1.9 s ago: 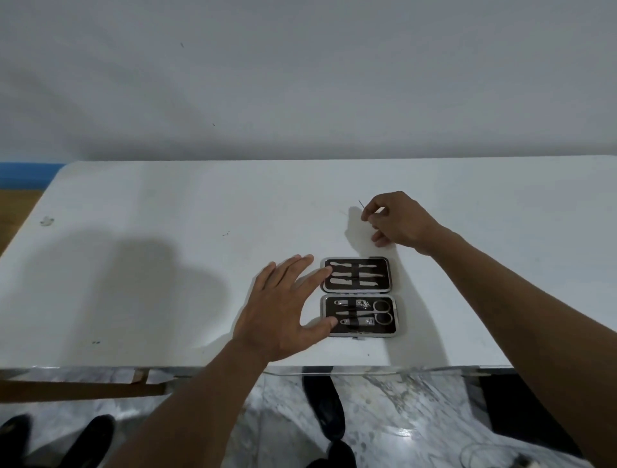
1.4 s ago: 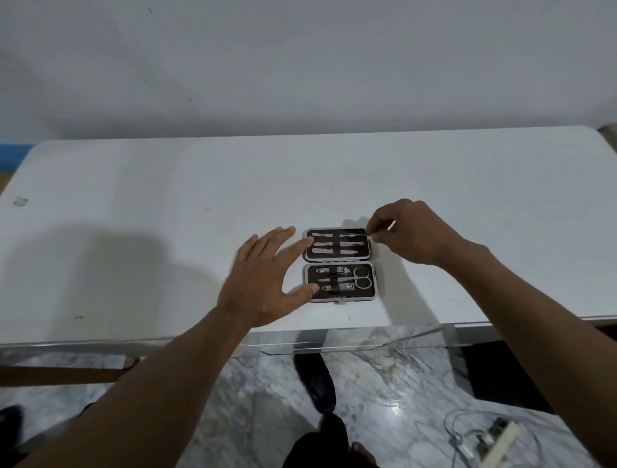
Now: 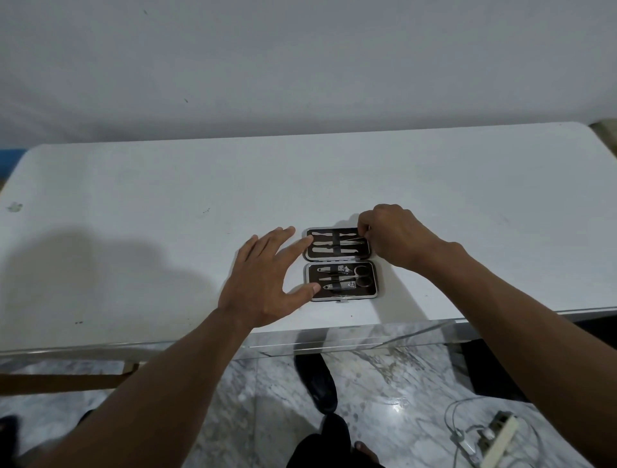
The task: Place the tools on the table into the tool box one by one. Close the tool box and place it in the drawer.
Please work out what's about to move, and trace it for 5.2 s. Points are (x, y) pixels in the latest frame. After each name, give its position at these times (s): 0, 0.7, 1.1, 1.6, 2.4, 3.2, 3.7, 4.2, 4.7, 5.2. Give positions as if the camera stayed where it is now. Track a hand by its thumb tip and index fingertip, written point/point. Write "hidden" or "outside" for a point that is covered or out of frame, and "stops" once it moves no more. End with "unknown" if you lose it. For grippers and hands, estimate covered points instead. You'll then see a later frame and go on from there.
thin metal manicure tool: (355, 234) (348, 233) (338, 234) (339, 234) (343, 234) (343, 234) hidden hidden hidden hidden
brown checkered manicure case: (339, 263) (339, 263) (339, 263) (339, 263) (339, 263) (339, 263) (341, 269) (345, 286) (343, 282) (342, 280)
left hand: (315, 281)/(306, 235) (315, 281)/(306, 235) (314, 281)/(306, 235) (315, 282)/(306, 235) (316, 281)/(306, 235) (309, 271)/(300, 241) (300, 277)/(303, 253) (319, 264)/(320, 285) (318, 293)/(317, 282) (320, 288)/(307, 276)
right hand: (377, 229)/(365, 231) (370, 231)/(355, 232) (356, 232)/(343, 234) (357, 228)/(352, 232) (376, 262)/(367, 249) (380, 277)/(361, 250) (387, 277)/(367, 237) (376, 262)/(376, 264) (375, 298)/(373, 277) (369, 289)/(372, 275)

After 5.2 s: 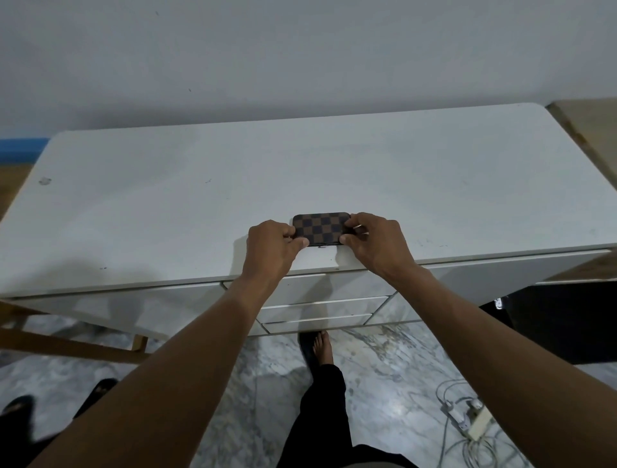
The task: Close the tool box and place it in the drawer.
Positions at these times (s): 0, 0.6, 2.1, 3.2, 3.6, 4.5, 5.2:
brown checkered manicure case: (322, 229) (322, 227) (322, 233) (322, 233) (322, 233) (322, 228) (332, 325)
white drawer: (318, 288) (318, 288) (329, 340) (337, 414) (334, 409) stops
left hand: (304, 237)/(294, 229) (305, 237)/(296, 229) (313, 371)/(285, 327) (310, 465)/(292, 412) (284, 304)/(269, 273) (289, 258)/(278, 232) (292, 267)/(276, 238)
right hand: (345, 236)/(347, 226) (346, 234)/(349, 222) (343, 358)/(353, 318) (356, 440)/(363, 407) (338, 309)/(346, 293) (315, 248)/(321, 225) (324, 345)/(329, 309)

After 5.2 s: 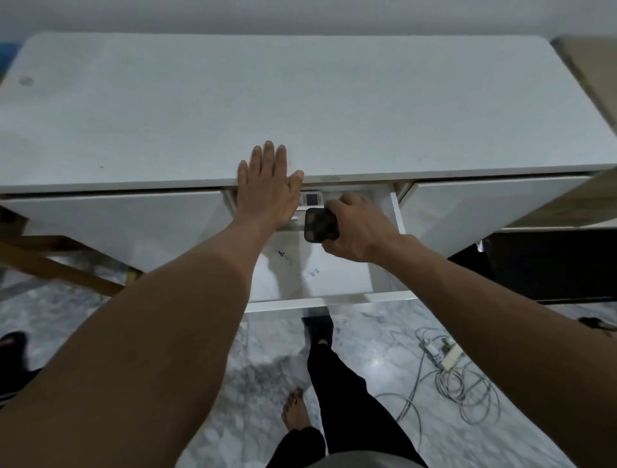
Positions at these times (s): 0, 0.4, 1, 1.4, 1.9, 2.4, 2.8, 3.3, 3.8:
brown checkered manicure case: (332, 225) (322, 241) (317, 244) (321, 243) (327, 270) (327, 270) (327, 270) (327, 270) hidden
white drawer: (333, 302) (333, 302) (333, 302) (333, 302) (333, 302) (332, 310) (330, 285) (324, 234) (320, 206)
left hand: (294, 172)/(277, 146) (296, 176)/(277, 149) (298, 179)/(277, 149) (296, 175)/(278, 148) (319, 283)/(305, 246) (312, 359)/(292, 304) (312, 316)/(290, 275) (304, 256)/(286, 217) (300, 223)/(285, 185)
right hand: (324, 243)/(329, 214) (320, 254)/(321, 232) (317, 258)/(318, 230) (327, 250)/(330, 231) (350, 269)/(354, 245) (351, 338)/(361, 291) (351, 317)/(359, 266) (351, 263)/(356, 212) (345, 231)/(350, 183)

